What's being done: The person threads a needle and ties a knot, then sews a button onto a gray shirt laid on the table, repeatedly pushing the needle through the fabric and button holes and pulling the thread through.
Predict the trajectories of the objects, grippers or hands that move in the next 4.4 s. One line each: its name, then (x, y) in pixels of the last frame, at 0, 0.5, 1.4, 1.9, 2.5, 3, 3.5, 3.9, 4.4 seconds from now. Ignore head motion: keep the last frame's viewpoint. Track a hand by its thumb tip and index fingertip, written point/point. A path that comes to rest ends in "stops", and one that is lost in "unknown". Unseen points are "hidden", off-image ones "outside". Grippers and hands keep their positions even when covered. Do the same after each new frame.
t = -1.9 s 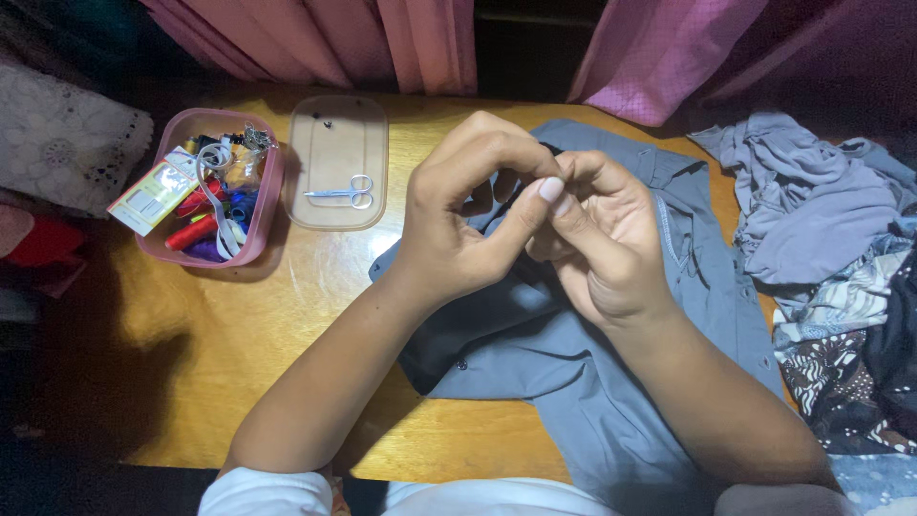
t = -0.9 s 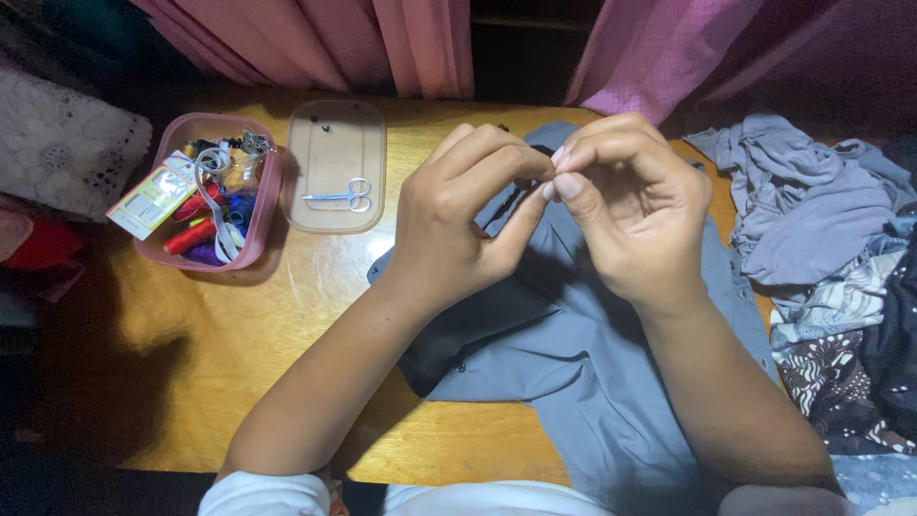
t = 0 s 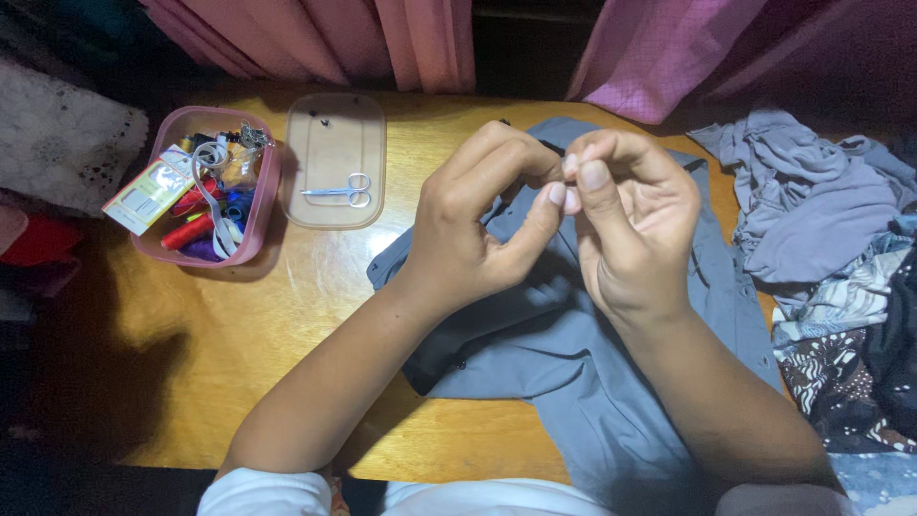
sewing needle with dark thread: (575, 165) (566, 168) (576, 162) (598, 162) (610, 172) (608, 171) stops
left hand: (556, 189)/(548, 179) (557, 184)/(545, 178) (564, 188)/(555, 170) (577, 194)/(559, 167) (555, 213)/(581, 177) (567, 195)/(564, 179) (572, 195)/(553, 178) (562, 199)/(554, 173) (558, 200)/(552, 172)
right hand: (583, 170)/(583, 169) (572, 178)/(583, 175) (586, 175)/(595, 170) (603, 172)/(614, 172) (598, 189)/(603, 185) (604, 189)/(612, 191) (597, 175)/(597, 177) (581, 184)/(597, 176) (588, 185)/(599, 176)

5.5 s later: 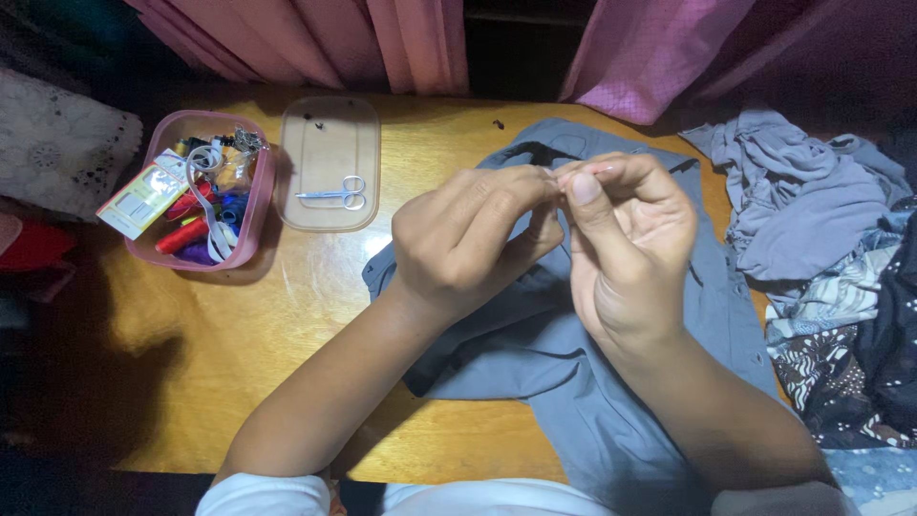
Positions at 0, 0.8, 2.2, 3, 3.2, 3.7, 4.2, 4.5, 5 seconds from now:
sewing needle with dark thread: (596, 172) (590, 158) (596, 166) (593, 168) (594, 166) (584, 168) (639, 127) (752, 63) (754, 54)
left hand: (550, 193)/(544, 181) (552, 184)/(538, 175) (553, 191)/(535, 175) (548, 194)/(549, 177) (558, 190)/(551, 168) (572, 198)/(529, 193) (550, 181)/(540, 170) (531, 181)/(523, 174) (505, 180)/(502, 173)
right hand: (581, 184)/(595, 181) (574, 168)/(582, 161) (583, 183)/(592, 188) (587, 182)/(594, 185) (594, 177)/(604, 187) (575, 172)/(579, 177) (631, 141)/(631, 146) (742, 85)/(733, 85) (756, 63)/(759, 68)

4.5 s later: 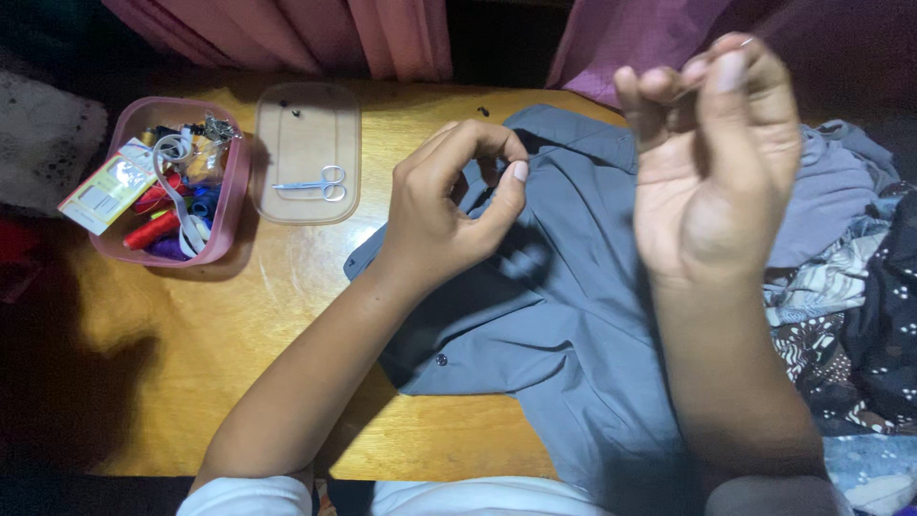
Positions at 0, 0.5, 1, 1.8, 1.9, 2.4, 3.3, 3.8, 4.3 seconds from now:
sewing needle with dark thread: (742, 46) (745, 36) (724, 42) (702, 66) (729, 78) (729, 143) (650, 179) (696, 143) (540, 205)
left hand: (517, 170)/(509, 163) (491, 169)/(487, 162) (414, 177)/(407, 169) (371, 200)/(366, 199) (373, 212)/(373, 211) (403, 187)/(407, 190) (356, 167)/(340, 174) (376, 185)/(366, 183) (417, 180)/(404, 184)
right hand: (732, 68)/(723, 68) (747, 46)/(750, 51) (744, 72)/(739, 58) (717, 79)/(709, 77) (731, 87)/(731, 86) (736, 145)/(737, 151) (667, 182)/(664, 185) (697, 149)/(701, 154) (548, 207)/(548, 206)

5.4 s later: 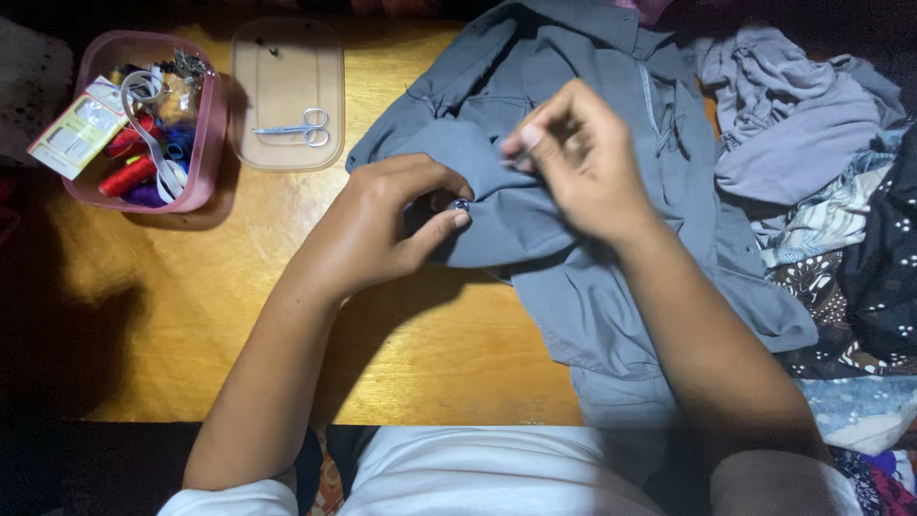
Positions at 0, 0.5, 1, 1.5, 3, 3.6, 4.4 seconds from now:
sewing needle with dark thread: (516, 140) (519, 137) (561, 142) (542, 107) (540, 132) (532, 138) (553, 135)
left hand: (463, 219)/(460, 195) (498, 199)/(510, 160) (546, 169)/(545, 141) (490, 154)/(497, 136) (519, 151)/(507, 125) (497, 157)/(505, 136) (500, 155)/(502, 126)
right hand: (527, 130)/(537, 133) (529, 139)/(535, 137) (560, 150)/(566, 149) (545, 101)/(562, 101) (545, 137)/(569, 129) (544, 135)/(561, 134) (573, 134)/(590, 133)

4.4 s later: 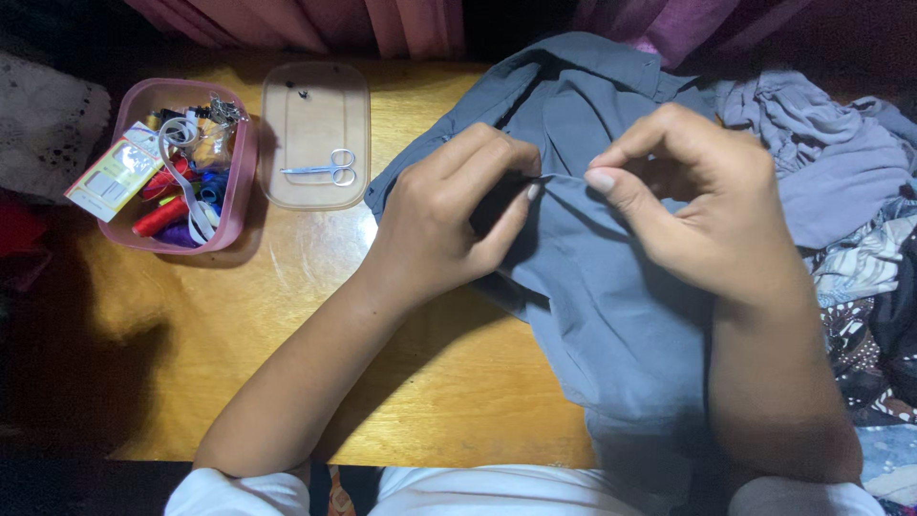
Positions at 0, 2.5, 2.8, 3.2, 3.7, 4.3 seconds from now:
sewing needle with dark thread: (576, 176) (529, 159) (571, 134) (607, 132) (658, 106) (537, 116)
left hand: (524, 196)/(527, 170) (414, 484)/(410, 496) (549, 198)/(549, 149) (547, 212)/(536, 189) (524, 197)/(527, 172) (524, 199)/(532, 180)
right hand: (597, 175)/(613, 175) (535, 160)/(543, 158) (579, 136)/(592, 136) (611, 136)/(636, 138) (655, 105)/(682, 113) (539, 116)/(550, 118)

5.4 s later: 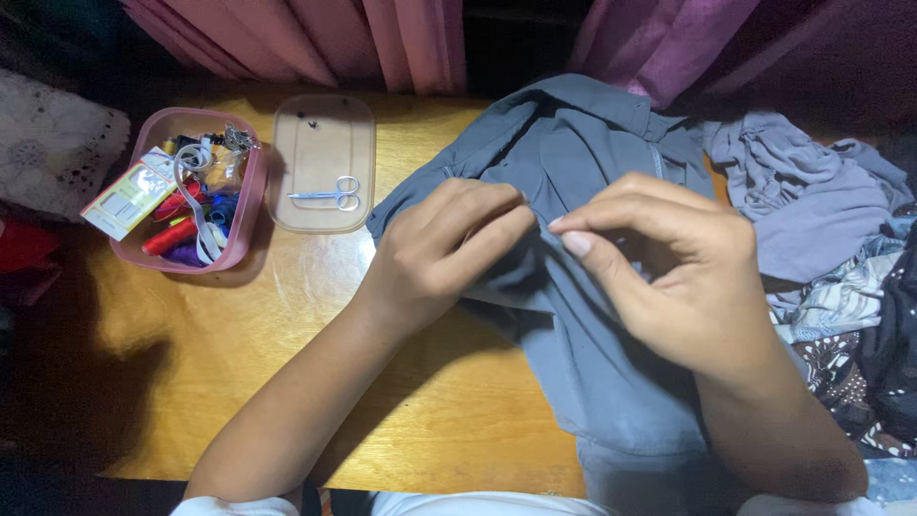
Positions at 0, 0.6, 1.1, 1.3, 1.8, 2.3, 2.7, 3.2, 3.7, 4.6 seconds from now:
sewing needle with dark thread: (549, 229) (553, 252) (548, 252) (546, 249) (546, 248) (540, 246) (535, 240) (537, 227) (542, 240) (543, 245)
left hand: (505, 236)/(525, 210) (503, 253)/(507, 237) (511, 246)/(513, 235) (499, 247)/(514, 233) (502, 250)/(521, 238) (494, 246)/(515, 234) (491, 238)/(512, 225) (493, 234)/(515, 214) (492, 227)/(519, 212) (530, 226)/(509, 208)
right hand: (576, 236)/(564, 225) (578, 253)/(575, 241) (585, 262)/(567, 245) (582, 259)/(566, 241) (581, 262)/(567, 244) (558, 253)/(560, 239) (549, 245)/(554, 231) (562, 245)/(555, 227) (557, 248)/(557, 233) (546, 246)/(568, 255)

